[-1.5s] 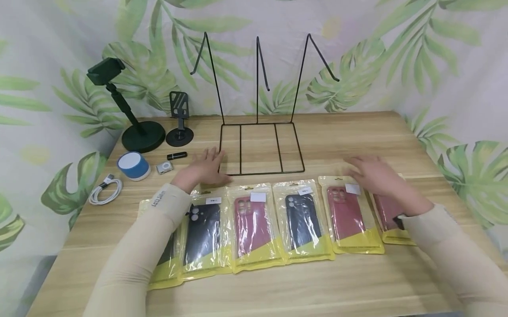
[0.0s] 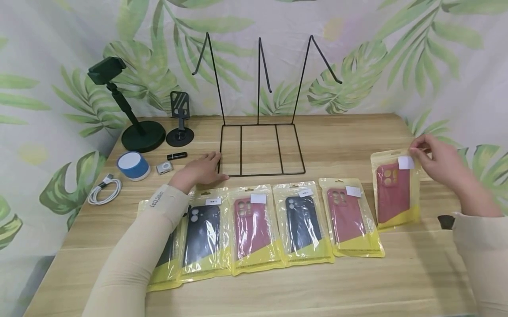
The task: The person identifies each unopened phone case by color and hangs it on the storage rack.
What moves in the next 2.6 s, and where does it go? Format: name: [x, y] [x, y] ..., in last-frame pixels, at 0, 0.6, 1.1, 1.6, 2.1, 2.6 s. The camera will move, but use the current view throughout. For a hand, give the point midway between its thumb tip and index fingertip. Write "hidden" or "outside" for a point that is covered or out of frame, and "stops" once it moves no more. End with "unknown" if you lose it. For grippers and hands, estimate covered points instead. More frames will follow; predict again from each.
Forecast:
red phone case in yellow pouch: [395, 189] [371, 148] [325, 114] [316, 107] [306, 90] [300, 77]
right hand: [398, 150] [391, 114] [351, 76] [338, 70] [329, 55] [321, 42]

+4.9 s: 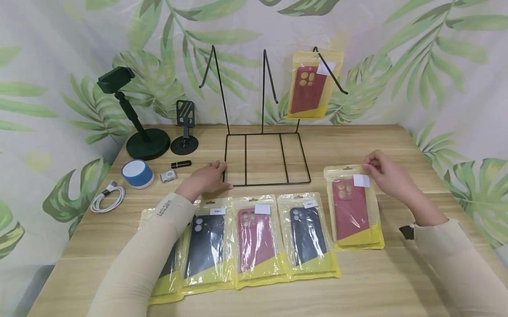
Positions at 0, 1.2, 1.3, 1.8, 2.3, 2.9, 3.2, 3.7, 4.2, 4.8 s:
red phone case in yellow pouch: [352, 207] [332, 130] [332, 130] [325, 118] [317, 103] [306, 92] [310, 89] stops
right hand: [353, 165] [364, 92] [362, 92] [349, 82] [338, 68] [330, 60] [337, 61] [325, 129] [301, 190] [303, 199]

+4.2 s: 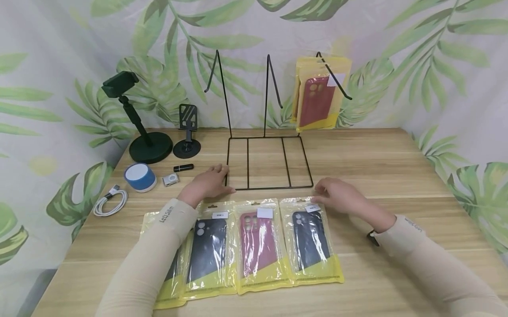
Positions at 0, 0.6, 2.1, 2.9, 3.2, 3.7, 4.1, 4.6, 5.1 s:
black phone case in yellow pouch: [310, 240] [311, 241] [280, 156] [274, 135] [272, 125] [269, 110] [268, 99] stops
right hand: [304, 193] [306, 202] [298, 126] [288, 102] [283, 93] [278, 77] [274, 68] [276, 72] [286, 102]

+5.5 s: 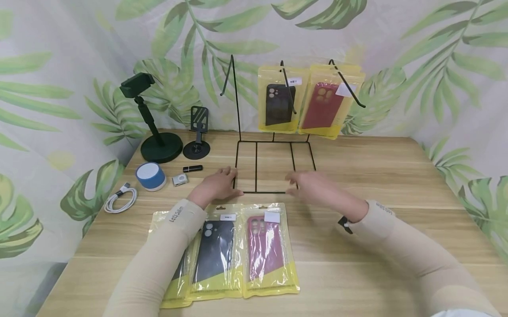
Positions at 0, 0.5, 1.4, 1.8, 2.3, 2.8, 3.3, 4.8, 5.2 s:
red phone case in yellow pouch: [266, 247] [266, 247] [268, 246] [271, 242] [300, 216] [341, 156] [345, 143] [333, 112] [333, 112]
right hand: [277, 183] [270, 206] [272, 203] [281, 196] [318, 184] [375, 127] [375, 109] [335, 134] [306, 179]

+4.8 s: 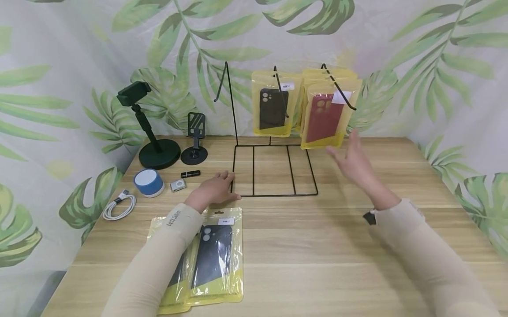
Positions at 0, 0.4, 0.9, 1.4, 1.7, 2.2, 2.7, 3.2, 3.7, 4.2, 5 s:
black phone case in yellow pouch: [214, 255] [214, 255] [214, 255] [214, 255] [215, 253] [238, 233] [274, 189] [289, 154] [283, 146] [280, 129] [280, 114]
right hand: [329, 136] [302, 182] stops

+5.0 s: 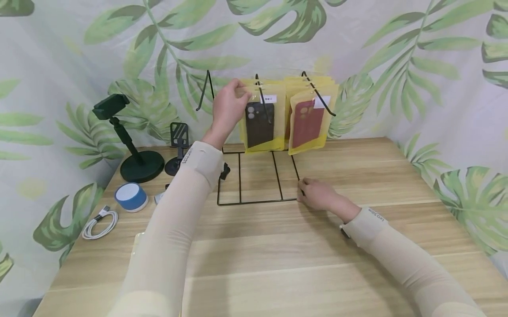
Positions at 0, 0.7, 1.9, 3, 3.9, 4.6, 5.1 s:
black phone case in yellow pouch: [147, 296] [147, 296] hidden [185, 269] [287, 196] [300, 171] [288, 151]
left hand: [240, 93] [221, 112] unknown

